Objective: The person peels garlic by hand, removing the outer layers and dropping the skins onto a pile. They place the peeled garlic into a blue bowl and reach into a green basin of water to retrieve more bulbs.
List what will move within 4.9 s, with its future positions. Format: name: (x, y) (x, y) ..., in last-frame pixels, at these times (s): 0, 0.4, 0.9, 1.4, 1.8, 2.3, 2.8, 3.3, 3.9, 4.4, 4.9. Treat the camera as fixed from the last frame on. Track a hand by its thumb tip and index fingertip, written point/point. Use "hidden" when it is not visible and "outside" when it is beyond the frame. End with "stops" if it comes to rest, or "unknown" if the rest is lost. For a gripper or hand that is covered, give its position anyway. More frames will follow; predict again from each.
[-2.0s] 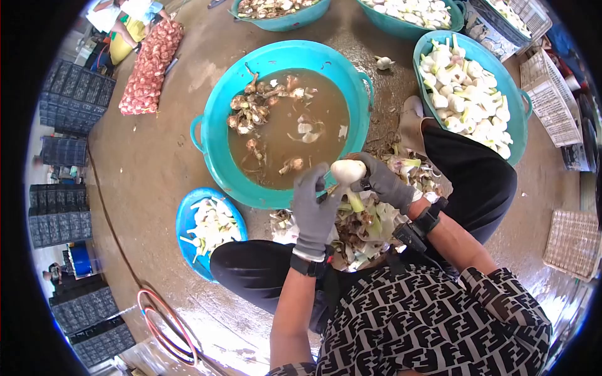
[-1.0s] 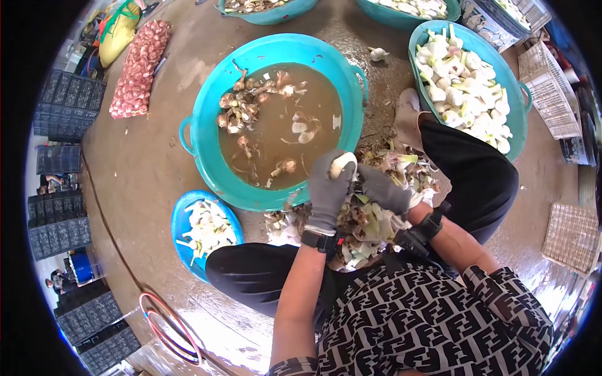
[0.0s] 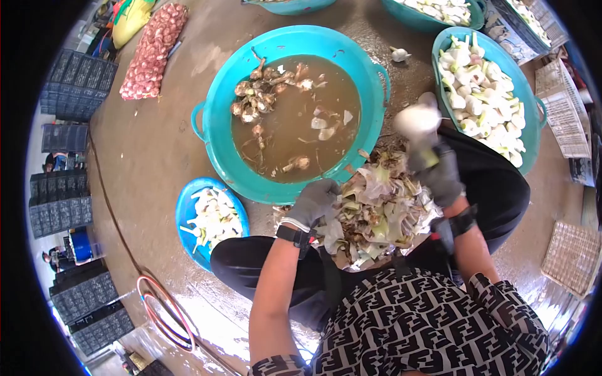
garlic bulb: (299, 164) (311, 166) (352, 171) (353, 189) (353, 191) (369, 188) (364, 192) (362, 192) (365, 168) (201, 195) hidden
garlic bulb: (258, 132) (258, 132) (258, 132) (258, 132) (258, 132) (258, 132) (258, 132) (258, 132) (258, 132) (258, 132) (272, 134)
left hand: (333, 196)/(333, 192) (304, 171)/(300, 165) (340, 173)/(338, 164) (339, 188)/(336, 180) (338, 189)/(338, 186) (338, 183)/(335, 170) (353, 193)/(353, 189) (345, 190)/(345, 190) (350, 175)/(344, 160) (208, 194)/(200, 187) (273, 146)/(269, 147)
right hand: (436, 140)/(421, 139) (395, 142)/(382, 146) (364, 177)/(351, 162) (357, 187)/(352, 174) (361, 190)/(356, 177) (385, 179)/(364, 173) (366, 200)/(359, 181) (367, 193)/(366, 182) (376, 168)/(371, 156) (346, 221)/(336, 212) (360, 198)/(351, 187)

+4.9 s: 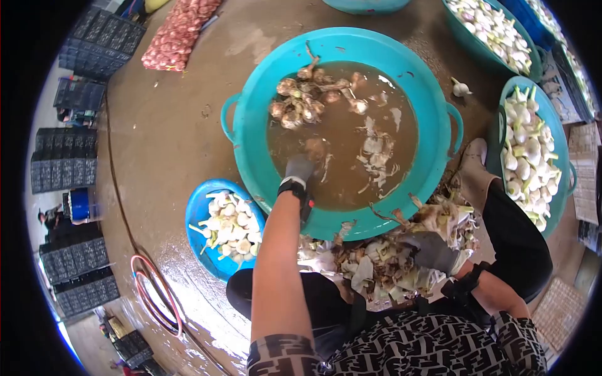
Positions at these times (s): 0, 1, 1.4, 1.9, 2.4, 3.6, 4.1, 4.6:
garlic bulb: (314, 149) (411, 241) (408, 242) (422, 251) (403, 255) (415, 248) hidden hidden
left hand: (313, 162)/(307, 162) (397, 246)/(392, 242) (392, 247)/(389, 245) (397, 244)/(397, 231) (388, 240)/(386, 236) (423, 251)/(420, 232) (257, 208)/(254, 205) (301, 127)/(290, 111)
right hand: (407, 253)/(400, 238) (415, 247)/(416, 227) (409, 250)/(414, 229) (437, 252)/(421, 244) (407, 269)/(400, 251) (411, 261)/(408, 244) (414, 252)/(406, 245) (408, 243)/(403, 233)

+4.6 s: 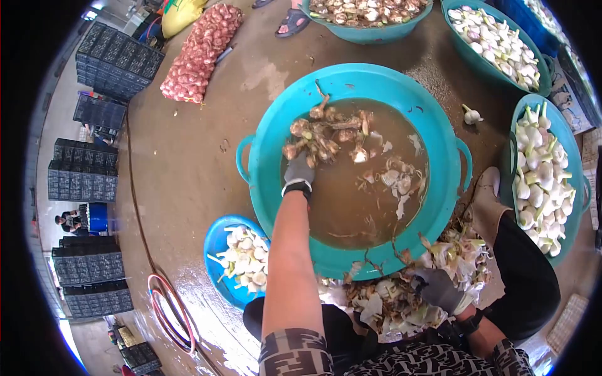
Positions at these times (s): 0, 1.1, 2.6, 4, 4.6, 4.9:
garlic bulb: hidden hidden (395, 287) (376, 277) hidden hidden
garlic bulb: hidden hidden (312, 264) (312, 264) (311, 215) (332, 236)
left hand: (314, 168)/(303, 152) (311, 215)/(310, 205) (376, 278)/(397, 272) (358, 282)/(364, 267) (314, 217)/(314, 200) (319, 231)/(320, 213)
right hand: (414, 284)/(409, 275) (411, 289)/(411, 283) (412, 287)/(412, 276) (426, 302)/(432, 271) (531, 250)/(517, 220) (463, 254)/(447, 242)

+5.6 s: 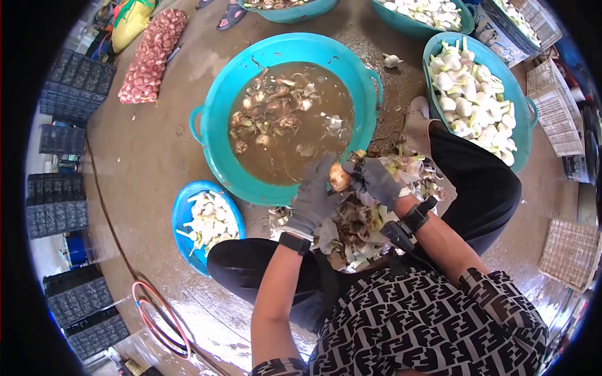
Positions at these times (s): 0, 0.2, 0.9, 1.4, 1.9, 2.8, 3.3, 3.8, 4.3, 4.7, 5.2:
garlic bulb: (340, 176) (339, 182) (328, 180) (330, 180) (323, 181) (339, 185) (336, 187) (344, 182) (343, 183) (344, 181) (353, 200)
left hand: (342, 192)/(332, 157) (344, 196)/(332, 163) (313, 175)/(329, 170) (313, 174)/(314, 173) (301, 192)/(304, 182) (323, 196)/(326, 187) (315, 208)/(321, 200) (323, 187)/(329, 185) (327, 194)/(327, 199) (331, 192)/(332, 184) (329, 195)/(331, 188)
right hand: (347, 165)/(352, 178) (351, 173)/(351, 184) (358, 179)/(350, 170) (362, 182)/(359, 180) (386, 175)/(387, 160) (353, 183)/(355, 173) (384, 180)/(374, 158) (344, 195)/(338, 167) (351, 185)/(344, 171) (356, 179)/(354, 167) (382, 194)/(374, 185)

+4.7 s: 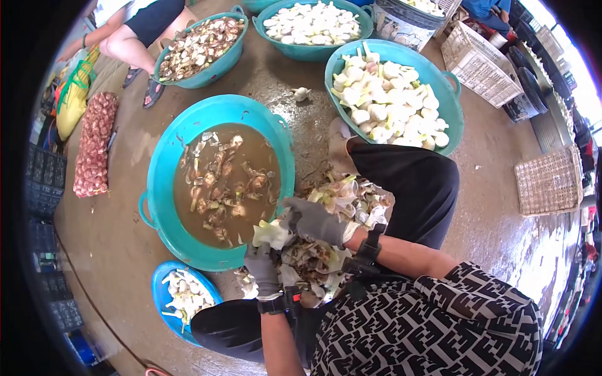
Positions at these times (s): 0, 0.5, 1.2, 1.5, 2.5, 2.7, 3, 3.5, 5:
garlic bulb: (280, 228) (297, 241) (308, 202) (306, 208) (450, 130) stops
garlic bulb: hidden hidden hidden hidden hidden hidden (257, 229) (281, 232) (271, 236)
left hand: (269, 244)/(268, 237) (267, 247)/(266, 241) (293, 219)/(285, 223) (283, 226)/(278, 229) (231, 226)/(227, 216) (238, 235)/(235, 231) (248, 230)/(245, 226) (288, 239)/(267, 221) (257, 239)/(260, 231)
right hand: (284, 226)/(281, 215) (311, 232)/(300, 227) (310, 205)/(296, 202) (311, 213)/(303, 212) (320, 165)/(312, 158) (309, 184)/(301, 181) (275, 224)/(265, 212) (283, 225)/(286, 219) (294, 237)/(290, 230)

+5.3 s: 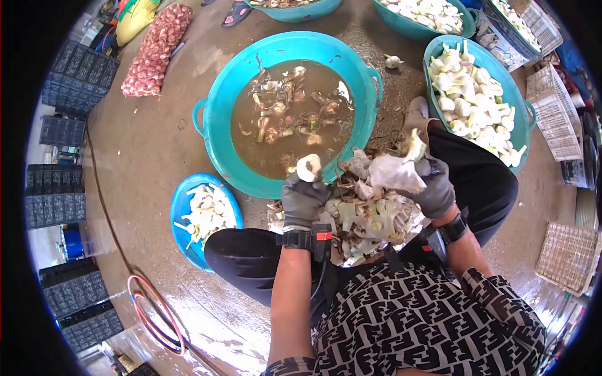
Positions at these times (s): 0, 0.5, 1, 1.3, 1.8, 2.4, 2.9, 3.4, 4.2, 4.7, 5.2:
garlic bulb: (309, 168) (340, 166) (342, 174) (350, 170) (349, 176) (382, 148) (365, 160) (387, 143) hidden hidden hidden
garlic bulb: (288, 161) (288, 161) (288, 161) (288, 161) (288, 161) (288, 161) (288, 161) (288, 161) (288, 161) (317, 152) (346, 164)
left hand: (298, 174)/(308, 162) (326, 176)/(328, 176) (329, 179)/(334, 182) (328, 179)/(332, 179) (331, 183)/(337, 178) (354, 201)/(349, 190) (364, 174)/(357, 172) (348, 202)/(343, 201) (267, 164)/(257, 162) (312, 166)/(314, 161) (330, 173)/(326, 166)
right hand: (391, 182)/(390, 165) (340, 180)/(339, 153) (344, 181)/(341, 161) (358, 160)/(344, 163) (356, 176)/(356, 167) (399, 152)/(397, 140) (377, 168)/(373, 165) (401, 143)/(402, 136) (351, 201)/(344, 192) (354, 155)/(345, 150) (353, 168)/(349, 150)

